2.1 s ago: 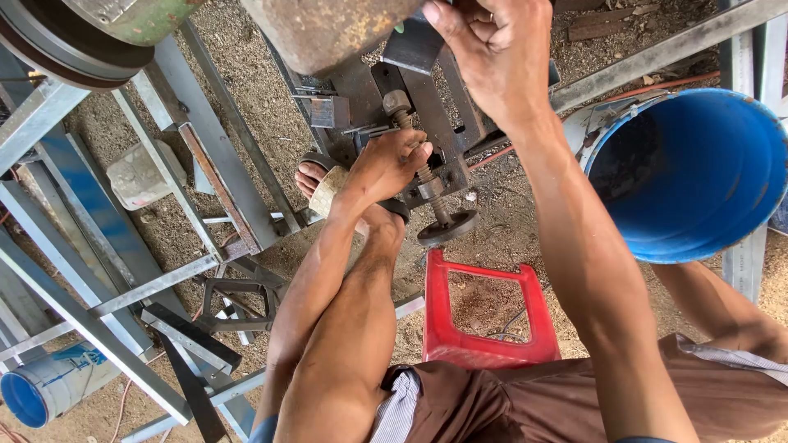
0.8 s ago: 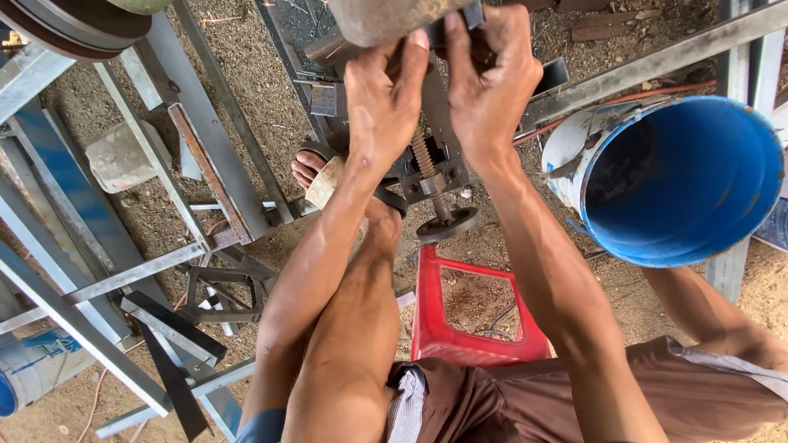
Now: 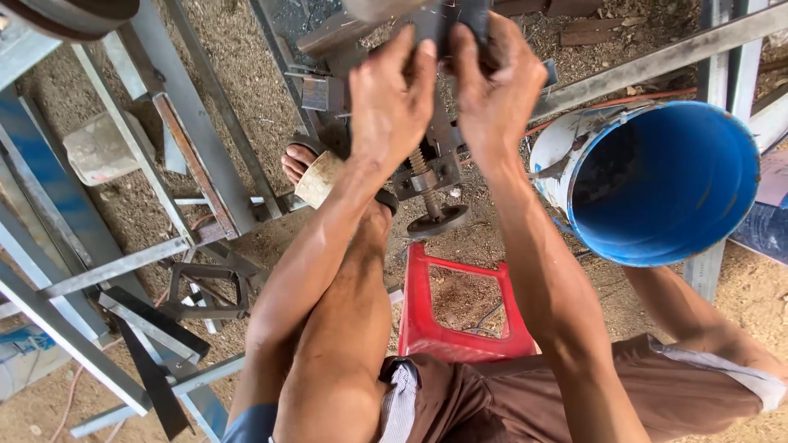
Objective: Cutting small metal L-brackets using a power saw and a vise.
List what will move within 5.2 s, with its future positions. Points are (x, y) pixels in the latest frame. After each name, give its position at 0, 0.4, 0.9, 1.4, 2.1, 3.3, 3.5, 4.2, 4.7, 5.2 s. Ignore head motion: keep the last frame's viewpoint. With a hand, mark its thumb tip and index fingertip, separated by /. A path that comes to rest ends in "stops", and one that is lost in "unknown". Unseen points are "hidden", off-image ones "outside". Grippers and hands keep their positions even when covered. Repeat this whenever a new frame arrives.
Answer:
small steel L-bracket: (448, 20) (422, 28) hidden hidden (448, 44) (467, 49) (548, 158) (779, 298) hidden hidden
small steel L-bracket with rust patch: hidden hidden hidden hidden hidden hidden hidden hidden (355, 166) (295, 193)
left hand: (426, 42)/(428, 55) (403, 47)/(407, 51) (449, 112)/(433, 93) (438, 119)/(425, 106) (445, 102)/(410, 39) (322, 56)/(326, 51) (361, 99)/(365, 77) (383, 130)/(377, 123) (341, 163)/(320, 154) (280, 185)/(267, 176)
right hand: (461, 32)/(466, 19) (433, 28)/(433, 46) (496, 2)/outside outside (465, 46)/(471, 44) (479, 41)/(490, 11) (551, 135)/(548, 133) (773, 290)/outside (544, 10)/(559, 5) unknown

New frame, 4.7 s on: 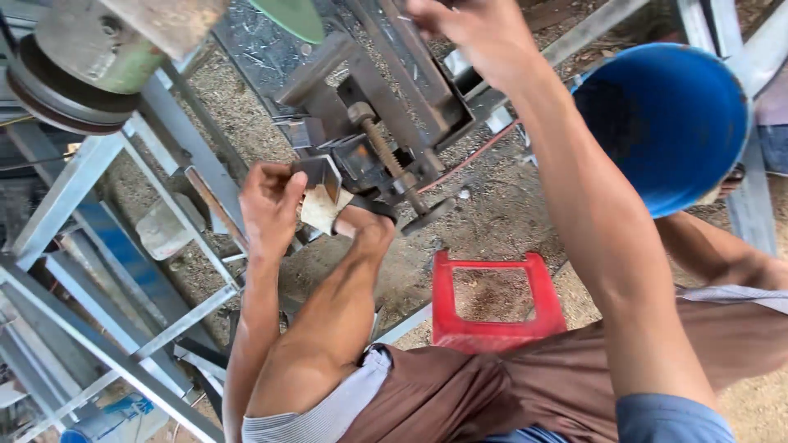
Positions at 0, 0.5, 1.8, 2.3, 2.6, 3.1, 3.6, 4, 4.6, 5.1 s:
small steel L-bracket with rust patch: (318, 175) (264, 201) (295, 78) (294, 59) (294, 68) (292, 70) (314, 63) (330, 63) (300, 64) (271, 69)
left hand: (303, 174)/(289, 172) (248, 197)/(239, 193) (293, 83)/(284, 77) (282, 49)/(287, 80) (283, 67)/(290, 64) (271, 63)/(272, 98) (303, 52)/(300, 85) (302, 60)/(310, 80) (277, 61)/(286, 93) (259, 66)/(267, 67)

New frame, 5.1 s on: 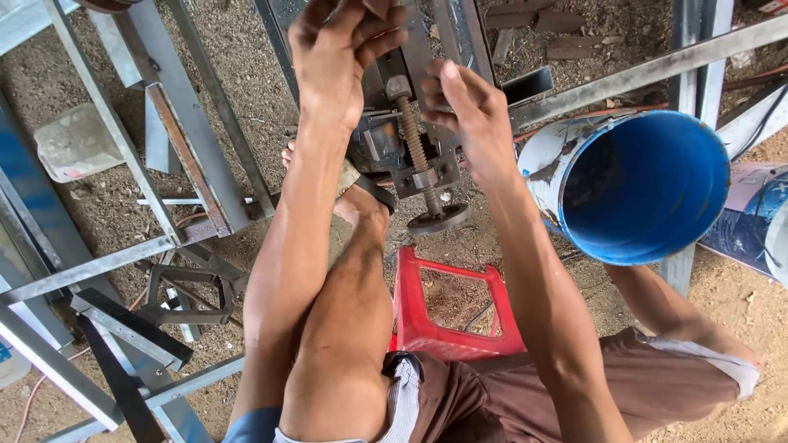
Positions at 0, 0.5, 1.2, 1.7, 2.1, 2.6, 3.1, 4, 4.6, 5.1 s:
small steel L-bracket with rust patch: (379, 7) (429, 50) (466, 14) (423, 18) (424, 13) (464, 12) outside (542, 36) (489, 7) (716, 220)
left hand: outside/(377, 3) (414, 39)/(418, 25) (452, 54)/(459, 30) (406, 44)/(405, 73) (397, 23)/(398, 33) (441, 24)/(435, 31) (453, 93)/(441, 59) (434, 125)/(429, 101) (421, 127)/(422, 116) (384, 117)/(399, 87)
right hand: (450, 78)/(427, 68) (493, 107)/(471, 103) (468, 29)/(464, 27) (433, 33)/(431, 12) (414, 33)/(404, 19) (455, 31)/(443, 20) outside (519, 36)/(510, 13) (489, 4)/(490, 3) (711, 230)/(727, 220)

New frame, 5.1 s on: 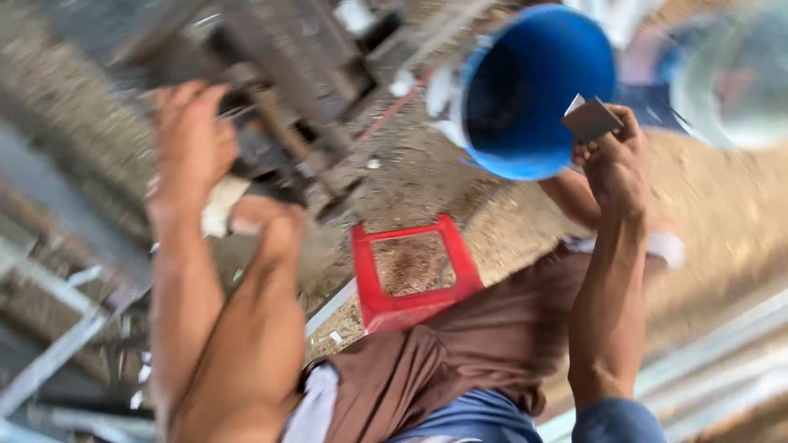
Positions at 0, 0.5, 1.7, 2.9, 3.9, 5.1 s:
small steel L-bracket with rust patch: (591, 118) (674, 128) hidden hidden hidden hidden
small steel L-bracket with orange spot: hidden hidden (197, 70) (143, 19) (168, 17) hidden
left hand: (224, 126)/(227, 87) (233, 123)/(235, 104) (180, 82)/(173, 91) unknown
right hand: (590, 130)/(600, 115) (682, 139)/(685, 140) (216, 96)/(217, 77) (125, 31)/(123, 29) (151, 28)/(161, 37) outside

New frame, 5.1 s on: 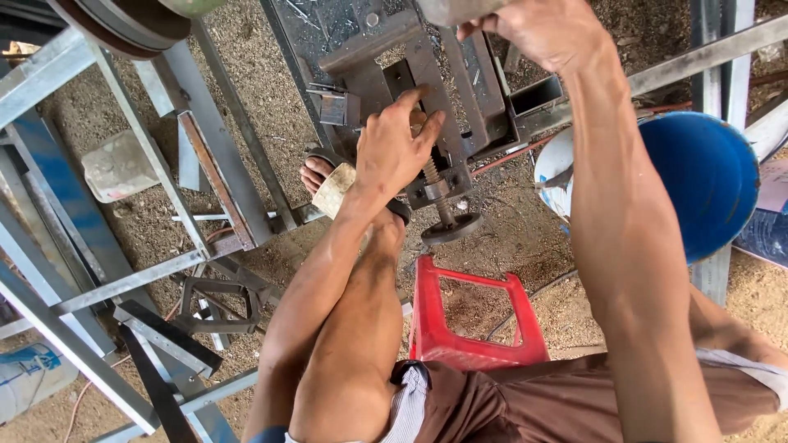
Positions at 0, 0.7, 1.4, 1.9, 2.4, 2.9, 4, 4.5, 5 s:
small steel L-bracket with orange spot: hidden (440, 94) (423, 30) (386, 43) (454, 40) (476, 13) (488, 38) (512, 60) (751, 211)
left hand: (444, 113)/(426, 90) (426, 103)/(421, 98) (426, 35)/(407, 31) (384, 63)/(364, 69) (439, 53)/(434, 30) (422, 98)/(400, 71) (472, 73)/(465, 69) (326, 98)/(328, 97) (385, 129)/(385, 131)
right hand: (488, 29)/(457, 11) (468, 92)/(464, 74) (443, 30)/(442, 42) (401, 66)/(394, 46) (460, 65)/(456, 40) outside/(473, 0) (497, 39)/(495, 45) (574, 42)/(590, 55) (774, 203)/(754, 217)

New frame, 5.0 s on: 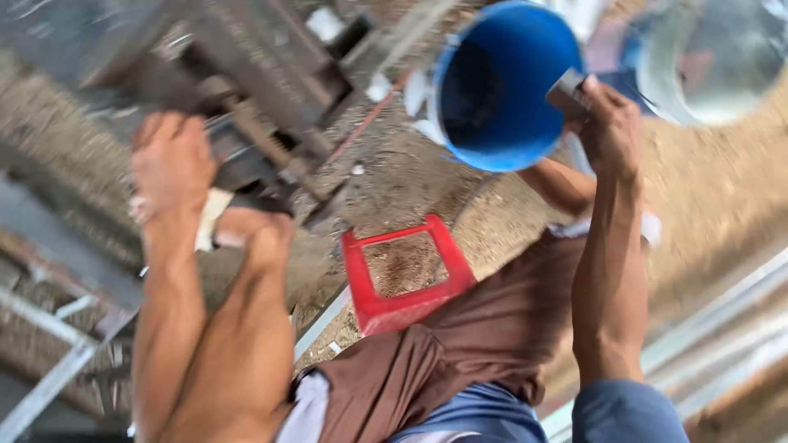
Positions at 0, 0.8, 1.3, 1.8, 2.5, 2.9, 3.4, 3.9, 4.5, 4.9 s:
small dark steel L-bracket: hidden (141, 152) (157, 53) (122, 30) (187, 17) (220, 11) (200, 20) (177, 30) (193, 79) (61, 25)
left hand: (198, 137)/(197, 139) (113, 178)/(103, 174) (141, 93)/(124, 58) (103, 32)/(118, 62) (110, 18)/(116, 41) (210, 36)/(216, 61) (272, 126)/(258, 100) (273, 137)/(275, 133) (178, 95)/(146, 67) (41, 9)/(14, 7)
right hand: (582, 80)/(574, 98) (302, 179)/(302, 125) (179, 71)/(183, 38) outside/(140, 27) outside/(132, 23) (227, 24)/(227, 11) outside (172, 20)/(221, 6) (188, 76)/(208, 58) (245, 119)/(256, 99)

